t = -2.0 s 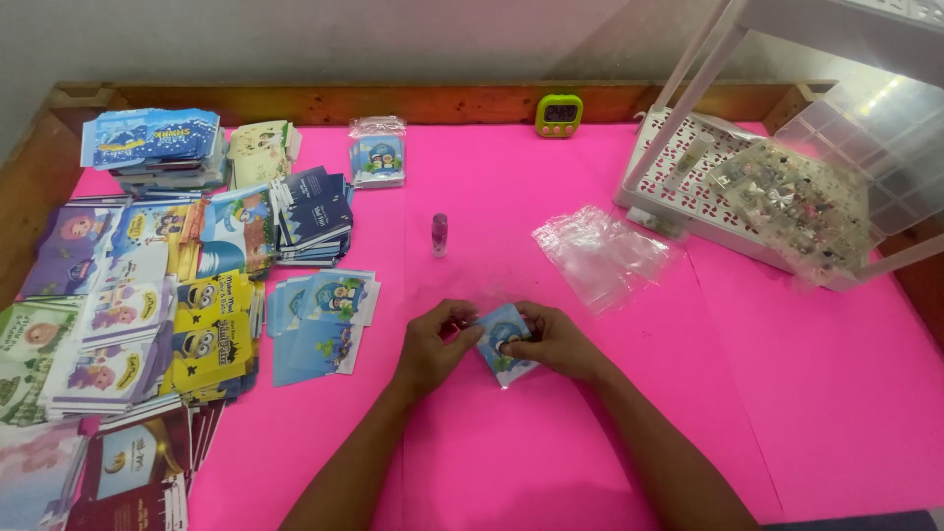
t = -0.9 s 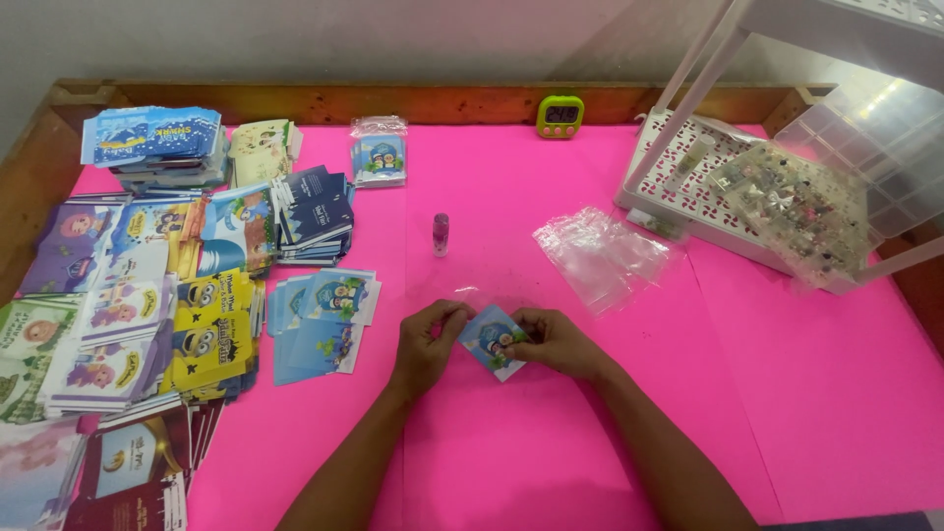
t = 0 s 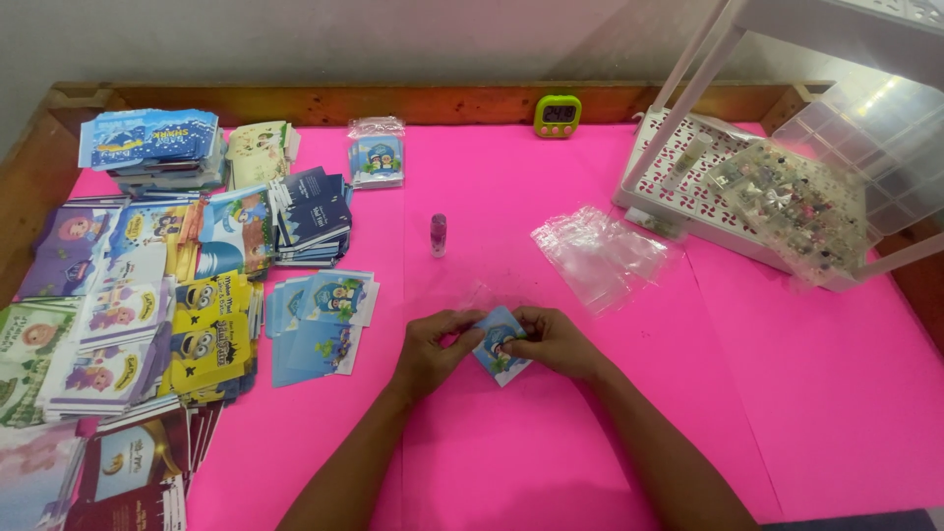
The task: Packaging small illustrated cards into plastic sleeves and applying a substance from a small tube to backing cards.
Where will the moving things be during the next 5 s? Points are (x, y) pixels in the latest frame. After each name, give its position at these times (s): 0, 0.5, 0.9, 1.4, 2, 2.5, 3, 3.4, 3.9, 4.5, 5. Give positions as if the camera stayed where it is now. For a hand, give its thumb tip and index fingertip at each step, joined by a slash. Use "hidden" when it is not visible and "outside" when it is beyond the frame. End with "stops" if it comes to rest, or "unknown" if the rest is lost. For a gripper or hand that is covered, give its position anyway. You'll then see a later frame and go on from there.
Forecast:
blue illustrated card in clear sleeve: (501, 344) (499, 342) (504, 351) (507, 352) (506, 350) (521, 281) (465, 168) (448, 165) (424, 159) stops
left hand: (482, 332)/(484, 316) (478, 329)/(480, 313) (484, 337)/(488, 320) (484, 341)/(490, 321) (484, 339)/(490, 318) (454, 311)/(447, 281) (462, 314)/(470, 308) (462, 317)/(469, 308) (461, 316)/(468, 307) (388, 295)/(390, 281) (377, 300)/(373, 290)
right hand: (499, 351)/(497, 337) (499, 343)/(496, 332) (502, 341)/(500, 334) (504, 339)/(501, 333) (504, 337)/(501, 332) (538, 291)/(559, 267) (472, 198)/(478, 162) (451, 189)/(458, 168) (435, 178)/(442, 146) (495, 253)/(490, 213) (492, 318)/(494, 286)

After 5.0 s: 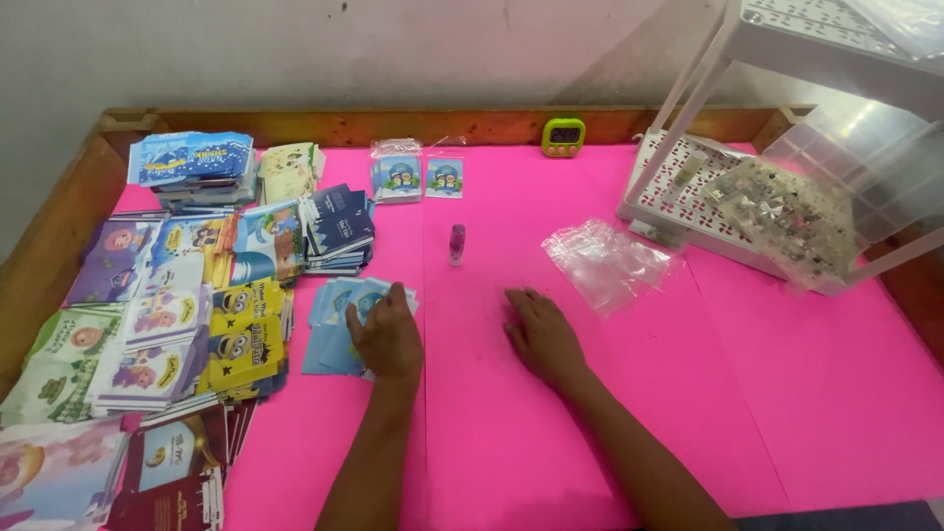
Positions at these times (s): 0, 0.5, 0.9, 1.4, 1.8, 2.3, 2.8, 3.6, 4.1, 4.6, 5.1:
blue illustrated foldable card with white back: (354, 322) (356, 316) (427, 285) (485, 330) (472, 326) (479, 338) stops
purple glue stick: (457, 245) (457, 245) (457, 245) (457, 245) (457, 245) (460, 247) (454, 261) (484, 270) (481, 267) (460, 272) (438, 271)
left hand: (399, 306)/(396, 296) (392, 307)/(371, 297) (416, 297)/(412, 292) (474, 311)/(452, 279) (443, 288)/(431, 269) (464, 255)/(452, 243) (460, 265)/(441, 247) (492, 278)/(488, 250) (484, 277)/(484, 246) (461, 281)/(461, 248) (444, 280)/(435, 243)
right hand: (508, 322)/(509, 292) (509, 329)/(507, 304) (510, 327)/(512, 298) (513, 327)/(515, 295) (507, 333)/(499, 317) (498, 346)/(500, 322) (505, 338)/(501, 322) (502, 341)/(495, 326) (501, 339)/(493, 321) (501, 340)/(494, 320) (499, 347)/(495, 321)

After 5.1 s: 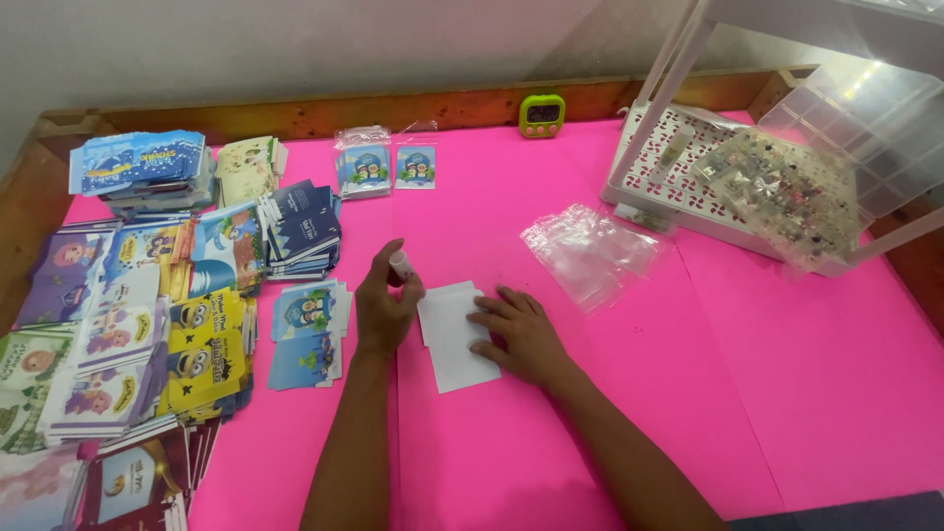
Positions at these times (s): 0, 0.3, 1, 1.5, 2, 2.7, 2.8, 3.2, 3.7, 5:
purple glue stick: (404, 271) (412, 279) (426, 291) (426, 310) (420, 308) (369, 265) (381, 270) (405, 255) (430, 250) (432, 251)
left hand: (412, 281)/(400, 241) (423, 283)/(412, 250) (429, 297)/(431, 267) (428, 317)/(436, 290) (422, 314)/(420, 280) (386, 275)/(336, 251) (401, 273)/(353, 244) (421, 266)/(388, 229) (436, 268)/(410, 218) (425, 322)/(399, 261)
right hand: (476, 347)/(472, 319) (477, 345)/(473, 317) (478, 341)/(474, 316) (478, 342)/(476, 316) (478, 343)/(475, 316) (465, 377)/(466, 325) (467, 395)/(465, 335) (466, 390)/(463, 337) (465, 373)/(468, 335) (470, 356)/(469, 322)

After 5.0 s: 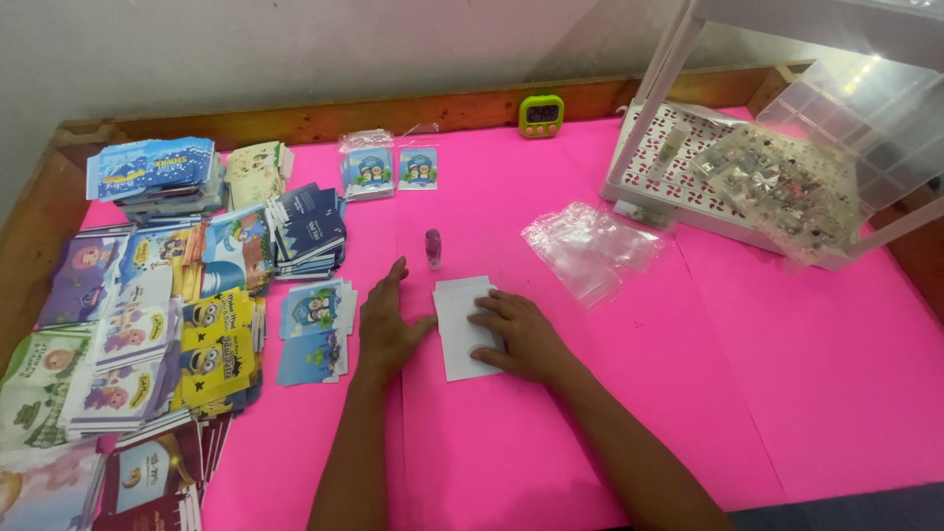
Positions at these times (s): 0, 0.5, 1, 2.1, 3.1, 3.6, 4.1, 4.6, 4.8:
purple glue stick: (434, 249) (434, 249) (434, 249) (434, 249) (434, 249) (434, 249) (440, 245) (461, 253) (461, 253)
left hand: (428, 319)/(402, 259) (441, 319)/(431, 303) (437, 310)/(443, 301) (445, 323)/(439, 284) (446, 326)/(440, 294) (441, 324)/(452, 290) (441, 327)/(465, 291) (440, 326)/(449, 291) (445, 327)/(449, 292)
right hand: (473, 352)/(471, 318) (473, 353)/(470, 319) (474, 353)/(470, 319) (474, 352)/(471, 318) (474, 352)/(472, 316) (472, 355)/(471, 306) (474, 330)/(472, 295) (466, 341)/(474, 294) (471, 389)/(468, 307)

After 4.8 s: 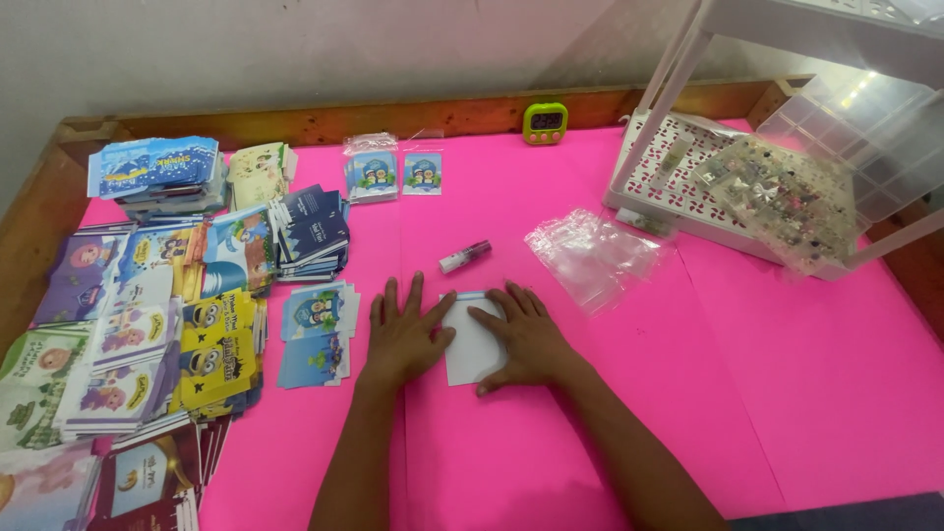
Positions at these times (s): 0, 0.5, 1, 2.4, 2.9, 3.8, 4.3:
blue illustrated foldable card with white back: (472, 338) (474, 329) (473, 316) stops
left hand: (449, 330)/(452, 296) (440, 322)/(453, 296) (436, 320)/(449, 302) (462, 316)/(460, 291) (498, 329)/(483, 295) (498, 333)/(468, 299) (483, 329)/(462, 298)
right hand: (474, 393)/(472, 311) (475, 366)/(476, 316) (485, 320)/(495, 275) (483, 326)/(490, 286) stops

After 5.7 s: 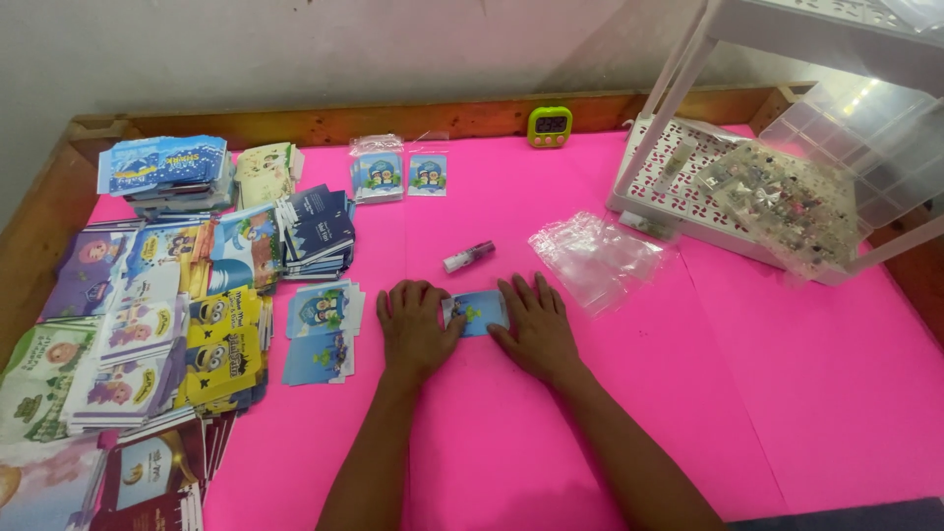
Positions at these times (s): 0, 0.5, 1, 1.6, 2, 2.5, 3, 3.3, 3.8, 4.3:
blue illustrated foldable card with white back: (475, 314) (476, 316) (478, 319) (472, 297) (477, 304) (495, 296) (501, 316) (496, 307) (491, 314) (483, 310)
left hand: (462, 320)/(444, 298) (464, 323)/(445, 300) (467, 329)/(446, 305) (470, 306)/(474, 295) (500, 319)/(520, 308) (496, 310)/(516, 307) (489, 319)/(473, 280) (488, 320)/(487, 291) (481, 317)/(469, 279) (476, 314)/(486, 302)
right hand: (489, 324)/(501, 284) (491, 326)/(501, 292) (493, 332)/(501, 299) (499, 313)/(496, 311) (506, 309)/(502, 294) (515, 314)/(516, 283) (525, 315)/(521, 306) (520, 310)/(513, 305) (513, 309)/(518, 292) (565, 292)/(571, 283)

